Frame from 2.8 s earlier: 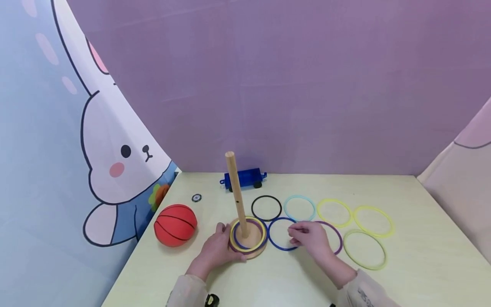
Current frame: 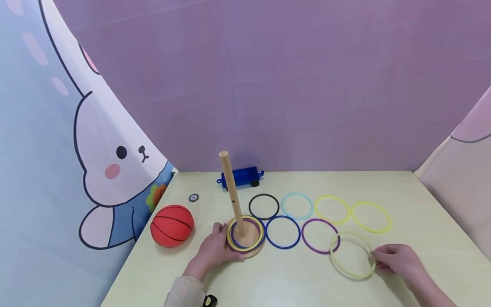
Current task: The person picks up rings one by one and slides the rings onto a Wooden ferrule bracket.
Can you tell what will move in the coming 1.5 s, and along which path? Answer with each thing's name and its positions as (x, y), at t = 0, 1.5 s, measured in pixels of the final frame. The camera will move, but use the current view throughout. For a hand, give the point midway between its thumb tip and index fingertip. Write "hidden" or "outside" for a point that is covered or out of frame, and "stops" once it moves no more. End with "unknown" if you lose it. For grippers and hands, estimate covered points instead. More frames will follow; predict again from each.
pale yellow-green plastic ring: (353, 256) (284, 240)
right hand: (371, 255) (300, 233)

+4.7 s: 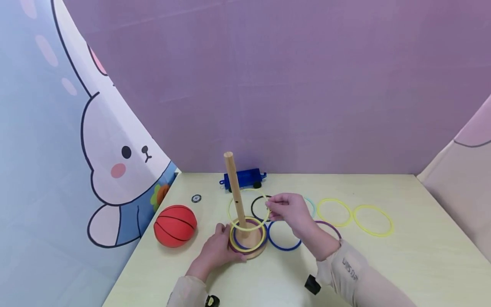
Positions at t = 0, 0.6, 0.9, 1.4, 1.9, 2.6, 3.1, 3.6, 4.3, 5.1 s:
pale yellow-green plastic ring: (249, 211) (248, 234) stops
dark blue plastic ring: (285, 235) (285, 235) (285, 235) (285, 235) (286, 234) (287, 240) (287, 240) (285, 239) (269, 221) (252, 197)
right hand: (265, 205) (263, 229) (270, 228) (296, 227) (299, 231) (300, 234) (300, 232) (299, 229) (285, 210) (271, 184)

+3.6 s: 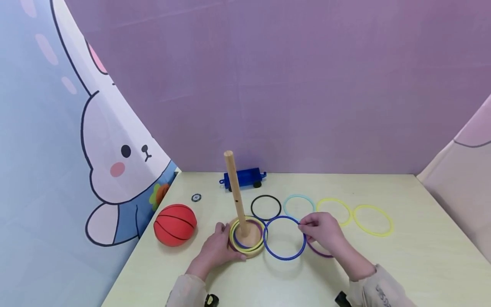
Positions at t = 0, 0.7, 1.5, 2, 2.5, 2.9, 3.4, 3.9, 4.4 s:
dark blue plastic ring: (285, 238) (269, 220) (252, 196) (244, 177) (245, 164) (247, 171) (249, 193) (252, 218) (252, 229)
right hand: (298, 228) (285, 210) (271, 183) (266, 168) (266, 155) (265, 161) (265, 184) (266, 210) (264, 221)

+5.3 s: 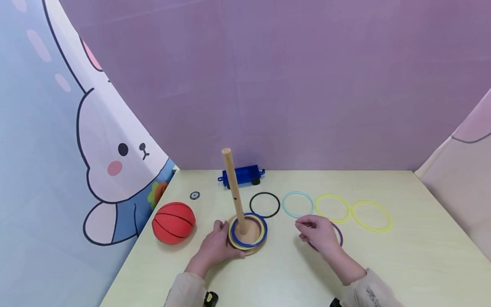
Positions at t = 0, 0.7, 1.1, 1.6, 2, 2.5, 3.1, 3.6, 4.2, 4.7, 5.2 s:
purple plastic ring: (324, 235) (324, 235) (324, 235) (324, 236) (328, 251) (322, 246) (310, 240) (292, 230) (273, 222) (262, 217) (253, 205)
right hand: (296, 226) (332, 233) (344, 238) (342, 244) (343, 249) (338, 245) (325, 234) (309, 224) (290, 214) (280, 207) (271, 193)

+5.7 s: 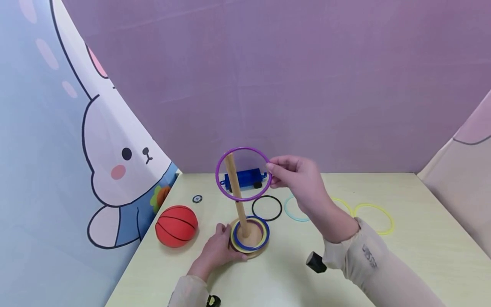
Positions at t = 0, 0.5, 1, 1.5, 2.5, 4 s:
purple plastic ring: (244, 174) (242, 169) (242, 169) (248, 198) (249, 234) (248, 235)
right hand: (266, 166) (264, 164) (263, 165) (265, 192) (262, 227) (349, 222)

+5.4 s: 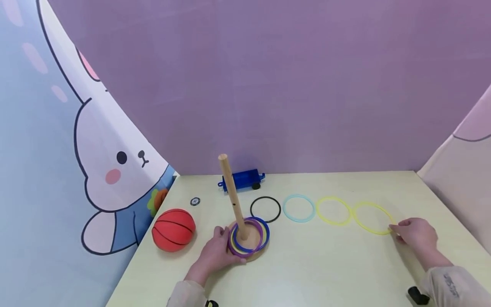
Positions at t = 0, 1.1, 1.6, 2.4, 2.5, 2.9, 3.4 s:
yellow plastic ring: (374, 218) (368, 244) (347, 253) (308, 249) (302, 248) (286, 240) (275, 235)
right hand: (395, 229) (387, 247) (366, 255) (324, 247) (319, 245) (305, 235) (294, 230)

